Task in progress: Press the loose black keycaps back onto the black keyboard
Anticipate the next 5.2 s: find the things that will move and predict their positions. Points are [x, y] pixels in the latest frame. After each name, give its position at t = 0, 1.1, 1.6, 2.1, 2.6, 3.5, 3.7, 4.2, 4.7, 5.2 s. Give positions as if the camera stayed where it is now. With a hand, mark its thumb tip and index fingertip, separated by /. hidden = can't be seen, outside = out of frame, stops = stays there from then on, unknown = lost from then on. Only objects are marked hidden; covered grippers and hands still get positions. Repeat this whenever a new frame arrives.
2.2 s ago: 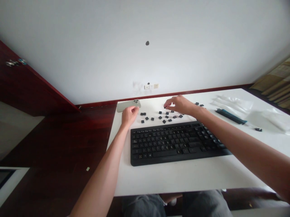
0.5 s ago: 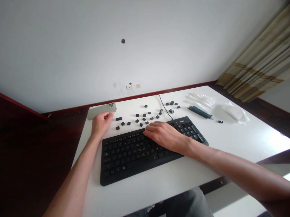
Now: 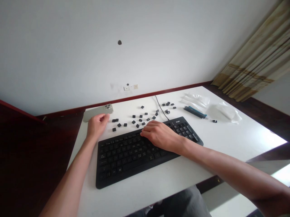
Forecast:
black keycap: [143, 124] [143, 124] [143, 124] [143, 124] [147, 124] [146, 133] stops
right hand: [145, 135]/[144, 138] [173, 101]/[170, 102] [162, 106]/[160, 107] [144, 123]/[141, 125] [147, 126]/[147, 127] [146, 133]/[146, 135] [147, 133]/[146, 136] [147, 133]/[145, 130] [147, 133]/[145, 135] [146, 133]/[147, 137]

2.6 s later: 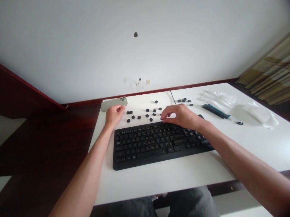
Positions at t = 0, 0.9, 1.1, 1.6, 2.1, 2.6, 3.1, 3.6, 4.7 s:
black keycap: [162, 119] [160, 127] [159, 127] [159, 125] [159, 126] [159, 126] [159, 126] [159, 127] hidden
right hand: [162, 120]/[161, 121] [160, 127]/[160, 129] [161, 127]/[160, 129] [162, 127]/[159, 124] [161, 126]/[159, 129] [161, 126]/[161, 131] [162, 125]/[160, 129] [164, 126]/[162, 132] [197, 97]/[193, 98]

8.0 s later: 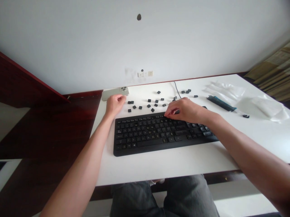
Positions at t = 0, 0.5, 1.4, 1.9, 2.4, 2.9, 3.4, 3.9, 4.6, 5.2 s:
black keycap: [196, 96] [196, 96] [196, 96] [196, 96] [196, 96] [196, 96] [196, 96] [196, 96] [192, 92] [170, 115]
right hand: [168, 115]/[167, 118] [169, 116]/[167, 118] [169, 115]/[166, 119] [168, 115]/[166, 118] [171, 116]/[166, 119] [170, 119]/[169, 123] [181, 109]/[175, 110] [200, 96]/[195, 94] [193, 95]/[190, 94] [173, 115]/[171, 117]

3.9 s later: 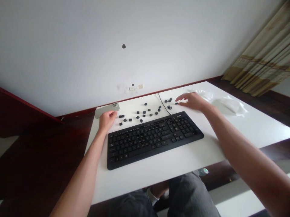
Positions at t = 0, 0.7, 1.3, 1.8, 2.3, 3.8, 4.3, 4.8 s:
black keycap: [176, 103] [172, 102] [155, 123] [155, 123] [155, 124] [155, 125] hidden hidden
right hand: [179, 103]/[176, 102] [173, 103]/[171, 103] [158, 123]/[156, 125] [157, 123]/[156, 126] [158, 123]/[156, 126] [161, 123]/[155, 127] [160, 111]/[157, 113] [142, 122]/[140, 123]

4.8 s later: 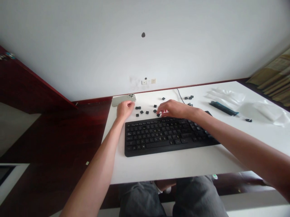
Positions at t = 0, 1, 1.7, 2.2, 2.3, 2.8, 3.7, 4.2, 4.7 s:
black keycap: [158, 115] [155, 115] [195, 115] [195, 119] [195, 119] [195, 120] [194, 119] [193, 118] [203, 118]
right hand: [161, 115]/[157, 116] [156, 116]/[156, 117] [199, 118]/[195, 114] [199, 120]/[196, 121] [200, 120]/[196, 121] [199, 120]/[195, 122] [199, 121]/[195, 121] [199, 122]/[193, 119] [208, 120]/[203, 117]

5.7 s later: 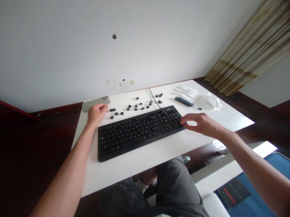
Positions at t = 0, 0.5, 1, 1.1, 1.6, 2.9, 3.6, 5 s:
right hand: [184, 125]/[181, 125] [184, 125]/[180, 127] [185, 128]/[180, 127] [185, 128]/[180, 127] [183, 105]/[178, 107] [153, 100]/[150, 101] [153, 99]/[150, 98] [166, 93]/[163, 94]

